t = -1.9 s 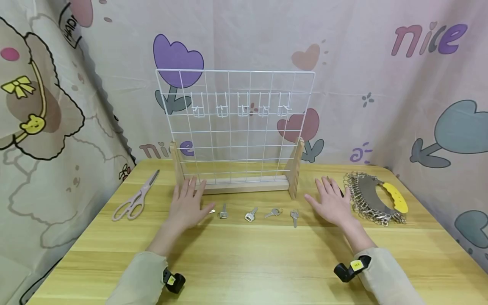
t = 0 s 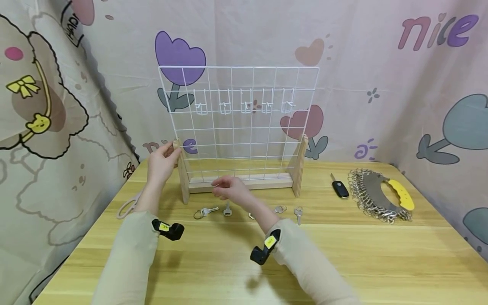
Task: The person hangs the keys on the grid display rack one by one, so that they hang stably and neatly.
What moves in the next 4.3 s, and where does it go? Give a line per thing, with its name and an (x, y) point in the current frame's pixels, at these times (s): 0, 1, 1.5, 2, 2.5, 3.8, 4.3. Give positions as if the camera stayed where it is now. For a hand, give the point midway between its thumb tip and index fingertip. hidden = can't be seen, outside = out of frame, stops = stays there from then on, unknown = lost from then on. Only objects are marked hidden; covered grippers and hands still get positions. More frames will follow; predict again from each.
silver key with large ring: (205, 212) (205, 212) (200, 220) (200, 221) (203, 220) (211, 203) (218, 178)
right hand: (206, 189) (191, 212) (191, 219) (193, 220) (194, 225) (204, 198) (210, 170)

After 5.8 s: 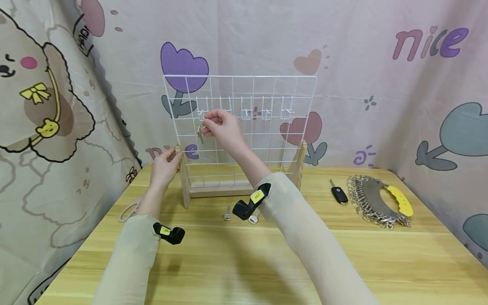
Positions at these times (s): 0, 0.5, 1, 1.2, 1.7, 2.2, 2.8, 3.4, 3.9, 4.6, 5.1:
silver key with small ring: (228, 215) (228, 215) (228, 215) (228, 215) (228, 215) (228, 215) (228, 215) hidden hidden (228, 209) (234, 190)
right hand: (198, 119) (198, 117) (205, 128) (211, 136) (227, 166) (231, 195) (215, 216) (218, 221) (218, 223) (224, 205) (228, 184)

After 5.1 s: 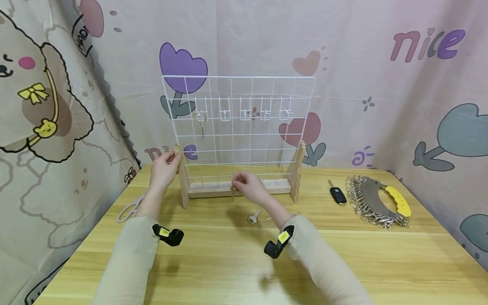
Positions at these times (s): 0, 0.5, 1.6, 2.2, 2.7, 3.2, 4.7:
silver key with small ring: (233, 191) (233, 170) (224, 131) (223, 125) stops
right hand: (227, 184) (227, 162) (221, 118) (223, 113) (222, 114) (224, 128) (254, 208)

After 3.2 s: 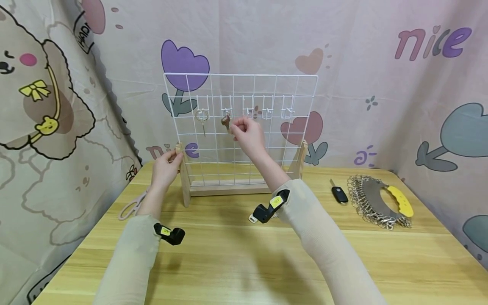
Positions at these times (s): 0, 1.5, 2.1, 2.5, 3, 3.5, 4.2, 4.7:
shiny broad-headed silver key: (253, 219) (253, 219) (253, 218) (253, 219) (253, 219) (255, 214) (262, 208) (262, 190)
right hand: (226, 126) (256, 206) (252, 222) (251, 224) (251, 224) (253, 213) (256, 202) (257, 185)

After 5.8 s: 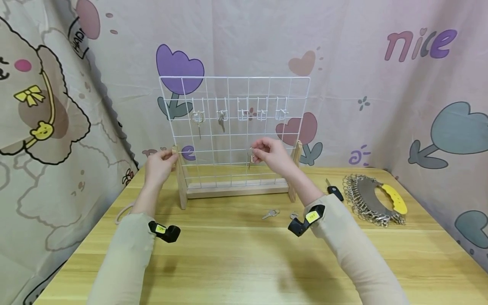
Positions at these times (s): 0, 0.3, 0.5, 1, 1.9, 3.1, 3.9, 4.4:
shiny broad-headed silver key: (252, 160) (250, 150) (248, 140) (240, 128) stops
right hand: (247, 151) (247, 140) (246, 132) (240, 117) (242, 123) (276, 189) (275, 212) (273, 213)

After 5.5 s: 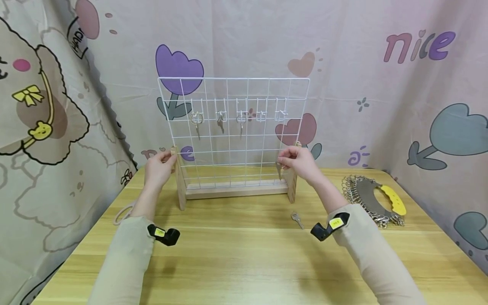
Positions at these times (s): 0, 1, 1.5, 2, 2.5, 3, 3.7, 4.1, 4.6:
slender silver key with ring: (279, 169) (260, 126) stops
right hand: (274, 159) (260, 114) (260, 118) (266, 137) (281, 161) (295, 191) (292, 211) (289, 213) (287, 215)

